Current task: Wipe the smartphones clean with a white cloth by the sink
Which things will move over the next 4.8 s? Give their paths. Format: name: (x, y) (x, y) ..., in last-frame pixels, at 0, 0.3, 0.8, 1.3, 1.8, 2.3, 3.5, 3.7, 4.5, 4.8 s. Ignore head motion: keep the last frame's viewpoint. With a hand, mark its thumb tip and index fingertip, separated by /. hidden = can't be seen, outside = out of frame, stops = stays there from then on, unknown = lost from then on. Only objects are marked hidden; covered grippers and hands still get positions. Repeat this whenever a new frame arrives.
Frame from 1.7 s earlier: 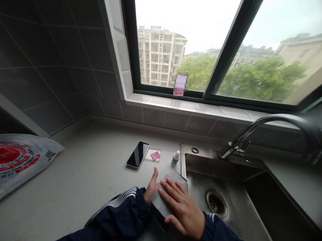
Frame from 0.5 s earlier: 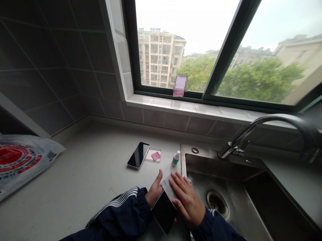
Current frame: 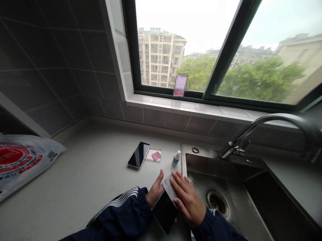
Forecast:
white cleaning cloth: (173, 187) (172, 187) (173, 185) (181, 194) (183, 195) (183, 194) (176, 184) (177, 183) (172, 191) (172, 192)
left hand: (164, 169)/(184, 174) (164, 169)/(184, 174) (165, 169)/(183, 172) (170, 183)/(184, 211) (175, 194)/(189, 199) (175, 197)/(188, 201) (168, 177)/(184, 191) (166, 172)/(179, 177) (165, 170)/(182, 175) (162, 169)/(180, 176)
right hand: (174, 200)/(170, 179) (175, 199)/(171, 179) (175, 197)/(172, 178) (186, 183)/(178, 185) (186, 183)/(180, 193) (187, 181)/(182, 192) (178, 193)/(173, 187) (175, 197)/(169, 187) (176, 200)/(170, 183) (167, 218)/(165, 186)

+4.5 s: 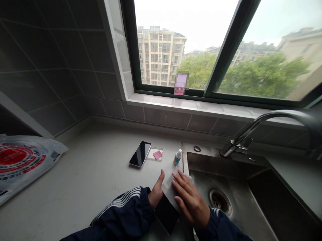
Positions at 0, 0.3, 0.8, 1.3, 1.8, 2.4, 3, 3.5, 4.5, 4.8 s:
white-backed smartphone: (170, 207) (168, 209) (169, 208) (170, 207) (169, 207) (170, 207) (168, 189) (170, 188) (170, 192) (169, 202)
white cleaning cloth: (174, 189) (174, 190) (174, 189) (174, 187) (173, 190) (175, 190) (167, 204) (164, 204) (166, 201) (171, 188)
left hand: (166, 169)/(183, 173) (164, 168)/(182, 175) (164, 169)/(181, 174) (167, 169)/(186, 173) (166, 169)/(184, 174) (167, 171)/(183, 177) (156, 165)/(180, 174) (157, 165)/(182, 176) (158, 166)/(181, 174) (161, 169)/(179, 169)
right hand: (178, 198)/(172, 181) (169, 216)/(166, 185) (171, 210)/(168, 182) (176, 196)/(174, 175) (173, 201)/(171, 179) (176, 204)/(172, 180) outside/(158, 203) (163, 229)/(153, 213) (169, 223)/(162, 194) (174, 204)/(172, 179)

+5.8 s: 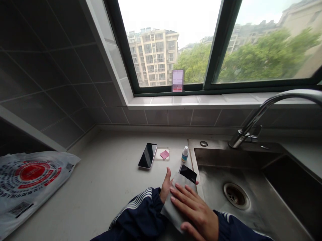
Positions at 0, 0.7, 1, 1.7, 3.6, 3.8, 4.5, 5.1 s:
white-backed smartphone: (182, 191) (181, 201) (182, 195) (181, 201) (181, 203) (181, 201) (183, 196) (182, 198)
white cleaning cloth: (178, 202) (182, 189) (177, 203) (183, 189) (186, 192) (180, 194) (178, 197) (181, 197)
right hand: (182, 227)/(172, 198) (187, 205)/(179, 183) (184, 227)/(173, 198) (186, 204)/(179, 182) (188, 197)/(188, 197) (183, 213)/(176, 195) (181, 228)/(174, 192) (183, 216)/(177, 187)

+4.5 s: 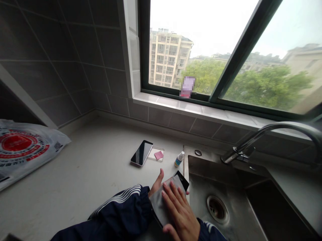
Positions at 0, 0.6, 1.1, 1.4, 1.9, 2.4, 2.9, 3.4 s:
white-backed smartphone: (171, 199) (170, 201) (169, 205) (172, 199) (170, 199) (170, 200) (169, 206) (170, 202)
white cleaning cloth: (167, 199) (169, 201) (173, 199) (169, 203) (172, 198) (170, 202) (175, 194) (172, 201)
left hand: (163, 169)/(187, 183) (165, 168)/(186, 179) (166, 169)/(185, 176) (166, 169)/(185, 177) (168, 170)/(186, 178) (166, 169)/(185, 178) (166, 169)/(184, 175) (167, 170)/(184, 179)
right hand: (164, 231)/(163, 193) (168, 219)/(166, 189) (169, 212)/(169, 185) (164, 229)/(163, 194) (168, 214)/(168, 187) (166, 221)/(165, 192) (176, 200)/(175, 180) (169, 215)/(166, 189)

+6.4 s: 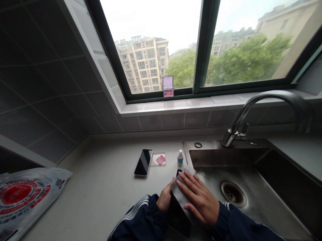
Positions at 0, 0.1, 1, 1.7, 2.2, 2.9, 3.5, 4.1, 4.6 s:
white-backed smartphone: (181, 206) (180, 208) (179, 212) (181, 213) (179, 210) (177, 205) (176, 207) (177, 203) (175, 194)
white cleaning cloth: (184, 191) (186, 195) (187, 191) (193, 196) (195, 193) (191, 187) (190, 185) (196, 185) (196, 184)
left hand: (177, 179)/(186, 177) (180, 188)/(183, 180) (177, 178)/(193, 181) (178, 179)/(200, 194) (176, 177)/(198, 189) (170, 174)/(187, 176) (172, 177)/(195, 198) (173, 174)/(194, 201) (170, 172)/(186, 189)
right hand: (184, 205)/(178, 182) (185, 201)/(180, 179) (190, 191)/(184, 176) (191, 188)/(188, 180) (191, 184)/(188, 177) (193, 185)/(189, 170) (194, 188)/(185, 174) (198, 177)/(189, 174) (202, 174)/(191, 173)

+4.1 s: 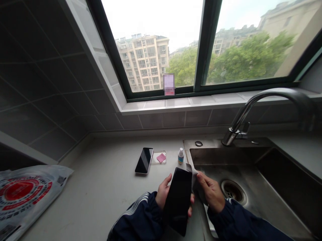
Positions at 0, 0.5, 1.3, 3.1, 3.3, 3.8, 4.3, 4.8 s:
white-backed smartphone: (178, 200) (176, 192) (174, 189) (181, 196) (181, 196) (181, 195) (181, 194) (178, 189)
white cleaning cloth: (196, 183) (196, 182) (196, 182) (181, 178) (183, 174) (183, 181) (175, 200) (177, 210)
left hand: (173, 172)/(195, 199) (170, 170)/(187, 187) (170, 173)/(183, 173) (171, 171)/(185, 166) unknown
right hand: (199, 175)/(189, 172) (203, 172)/(192, 171) (201, 172)/(192, 172) (184, 196)/(183, 174) (186, 191)/(187, 170) (184, 198)/(182, 175) (178, 224)/(171, 196) (178, 232)/(169, 214)

